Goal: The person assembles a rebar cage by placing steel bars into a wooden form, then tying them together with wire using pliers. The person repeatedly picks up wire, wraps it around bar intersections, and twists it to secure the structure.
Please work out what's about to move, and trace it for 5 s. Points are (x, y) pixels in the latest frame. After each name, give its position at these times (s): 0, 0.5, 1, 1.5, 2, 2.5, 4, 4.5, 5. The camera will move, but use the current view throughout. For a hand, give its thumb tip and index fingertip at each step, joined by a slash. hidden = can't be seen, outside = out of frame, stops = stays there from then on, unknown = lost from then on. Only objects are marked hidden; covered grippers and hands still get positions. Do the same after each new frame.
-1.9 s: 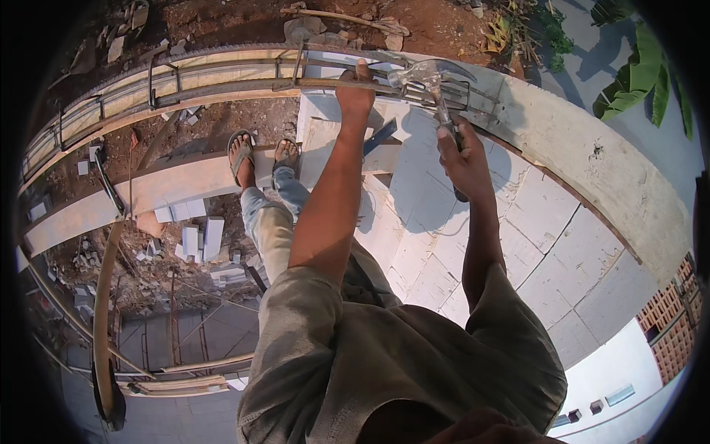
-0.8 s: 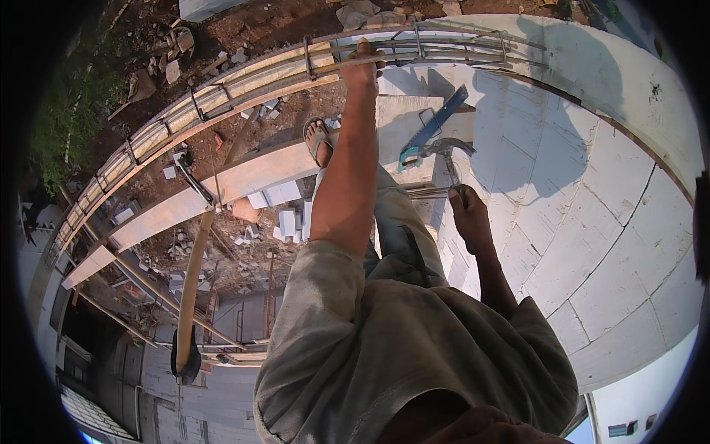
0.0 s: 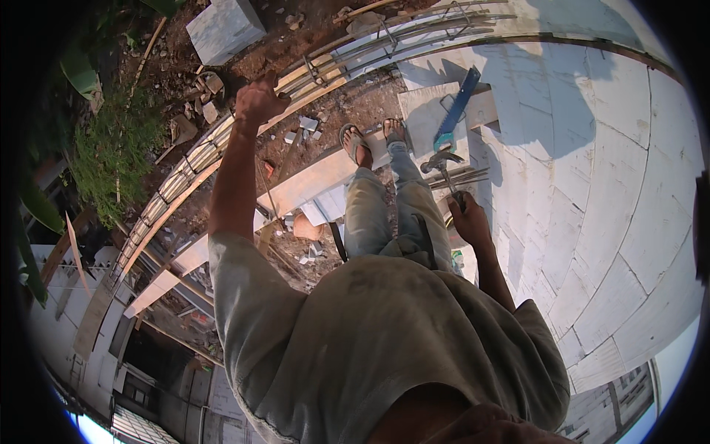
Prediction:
claw hammer: (450, 184) (440, 185) (431, 184) (403, 162) (337, 126) (324, 106) (303, 151) (313, 123) (306, 153)
left hand: (283, 98)/(273, 78) (278, 89)/(270, 66) (325, 96)/(304, 73) (336, 66)/(329, 62) (338, 44)/(328, 43) (348, 36)/(338, 40) (348, 42)/(339, 38) (342, 45)/(336, 33) (337, 45)/(338, 37)
right hand: (451, 200)/(457, 196) (440, 200)/(448, 196) (430, 198)/(439, 194) (406, 176)/(413, 169) (342, 135)/(346, 131) (321, 113)/(321, 110) (311, 150)/(309, 143) (314, 137)/(314, 130) (312, 158)/(309, 152)

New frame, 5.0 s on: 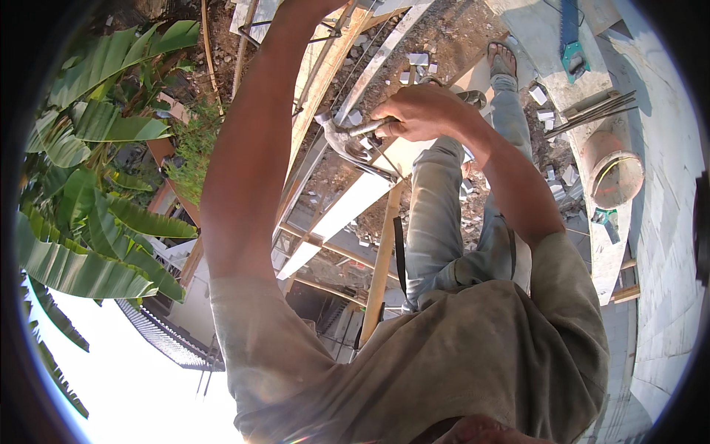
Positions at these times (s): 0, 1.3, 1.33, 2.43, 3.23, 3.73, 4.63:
claw hammer: (372, 127) (437, 113) (451, 111) (553, 106) hidden (244, 4) (248, 12)
right hand: (379, 133)/(378, 123) (435, 127)/(440, 116) (450, 126)/(456, 116) (551, 116)/(557, 119) unknown

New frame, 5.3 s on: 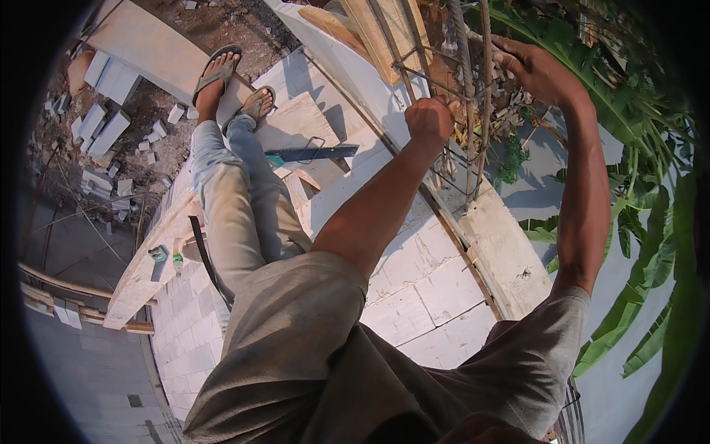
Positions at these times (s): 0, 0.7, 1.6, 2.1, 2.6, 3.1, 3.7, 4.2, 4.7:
claw hammer: (496, 50) (497, 65) (534, 10) (503, 63) (544, 13) (503, 62) (528, 14) (566, 75) (467, 265)
left hand: (438, 107)/(439, 110) (418, 107)/(430, 106) (446, 113)/(447, 116) (420, 104)/(433, 106) (421, 104)/(437, 103) (438, 115)/(443, 123) (433, 108)/(440, 116) (450, 118)/(444, 122) (454, 127)/(439, 122)
right hand: (500, 52)/(494, 31) (507, 61)/(500, 40) (513, 40)/(507, 21) (502, 58)/(497, 39) (524, 36)/(522, 18) (507, 56)/(504, 36) (508, 61)/(500, 45) (562, 75)/(564, 58) (464, 266)/(457, 255)

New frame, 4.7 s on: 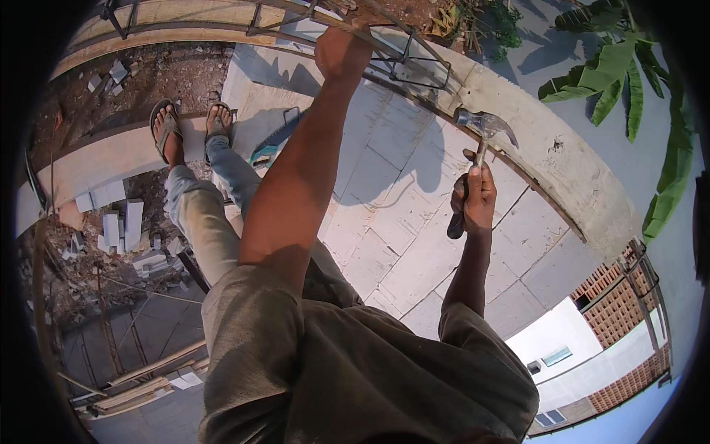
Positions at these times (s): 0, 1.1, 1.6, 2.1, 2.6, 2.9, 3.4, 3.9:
claw hammer: (477, 164) (294, 183) (323, 87) (308, 55) (292, 56) (298, 57) (307, 76) (305, 75)
short thin steel rod: hidden hidden (306, 13) (271, 26) (256, 9) outside outside outside
left hand: (378, 28)/(366, 32) (273, 15)/(297, 28) outside/(281, 9) (203, 16)/(217, 18) (107, 33)/(116, 31) (118, 35)/(131, 33) (108, 59)/(120, 50) (77, 86)/(78, 81)
right hand: (473, 168)/(463, 157) (289, 172)/(282, 179) (345, 59)/(331, 60) (316, 31)/(307, 31) (297, 43)/(287, 30) (284, 50)/(291, 46) (305, 66)/(312, 54) (297, 79)/(299, 49)

